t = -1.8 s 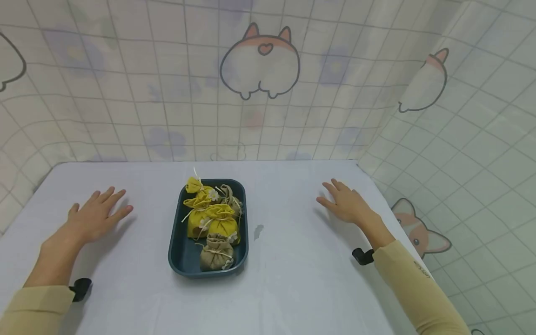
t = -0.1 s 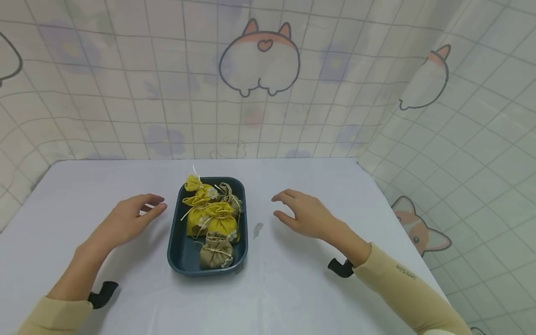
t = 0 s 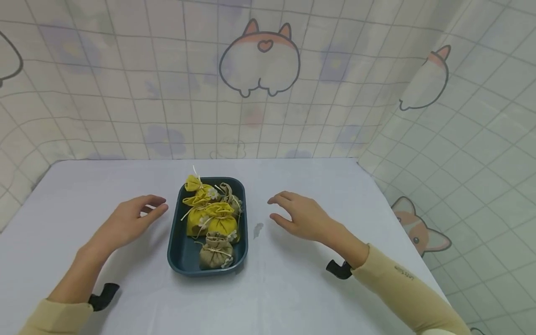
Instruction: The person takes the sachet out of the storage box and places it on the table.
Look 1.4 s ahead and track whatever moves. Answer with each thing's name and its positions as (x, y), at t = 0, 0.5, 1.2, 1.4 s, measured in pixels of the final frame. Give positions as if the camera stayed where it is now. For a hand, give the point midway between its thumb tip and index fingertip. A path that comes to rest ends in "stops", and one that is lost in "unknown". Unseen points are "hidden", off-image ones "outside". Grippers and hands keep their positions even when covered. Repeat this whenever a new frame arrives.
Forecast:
left hand: (172, 203) (177, 204) (183, 209) (183, 209)
right hand: (270, 209) (250, 220) (225, 240) (221, 241)

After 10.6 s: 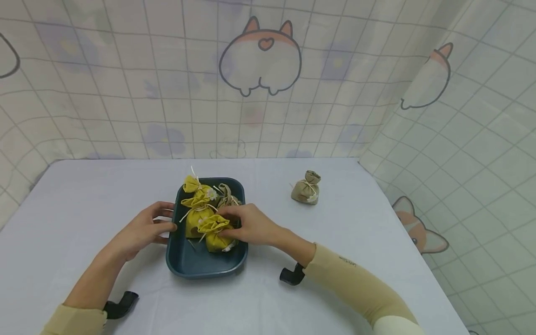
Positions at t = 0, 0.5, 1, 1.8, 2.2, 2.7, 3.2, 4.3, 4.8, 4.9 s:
yellow sachet with white flower: (219, 235) (219, 236) (219, 229) (255, 204) (278, 202) (297, 201) (303, 203) (304, 205) (306, 201) (306, 201)
right hand: (218, 224) (219, 226) (220, 218) (257, 194) (279, 191) (299, 191) (307, 193) (305, 193) (300, 185) (296, 184)

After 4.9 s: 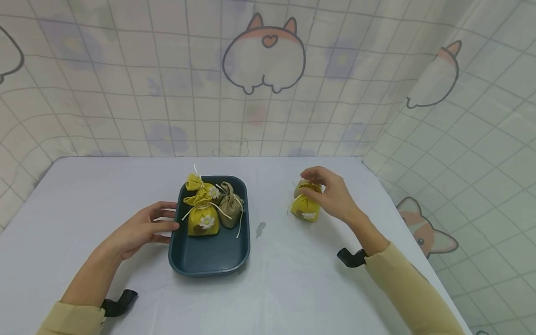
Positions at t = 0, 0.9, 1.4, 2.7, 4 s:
right hand: (298, 183) (249, 190) (236, 188) (228, 201) (234, 186)

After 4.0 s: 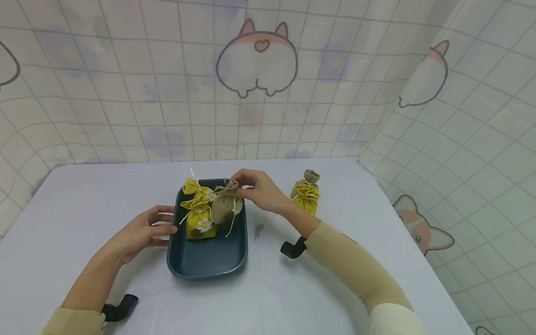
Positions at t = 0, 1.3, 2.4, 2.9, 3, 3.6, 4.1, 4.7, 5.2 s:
beige drawstring sachet: (225, 205) (262, 206) (301, 220) (305, 221) stops
right hand: (231, 189) (269, 193) (307, 204) (311, 204) (311, 204) (312, 211) (312, 206) (312, 205) (318, 201)

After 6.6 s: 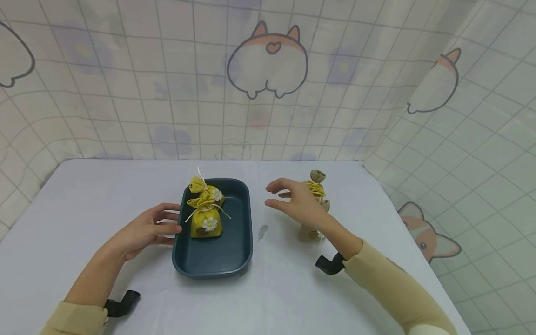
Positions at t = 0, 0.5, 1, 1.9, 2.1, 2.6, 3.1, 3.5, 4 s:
yellow sachet with white flower: (205, 220) (205, 220) (205, 220) (205, 221) (206, 222) (206, 223) (210, 217) (215, 210) (229, 206)
right hand: (266, 196) (239, 199) (219, 200) (206, 209) (206, 211) (208, 211) (214, 205) (221, 199) (234, 194)

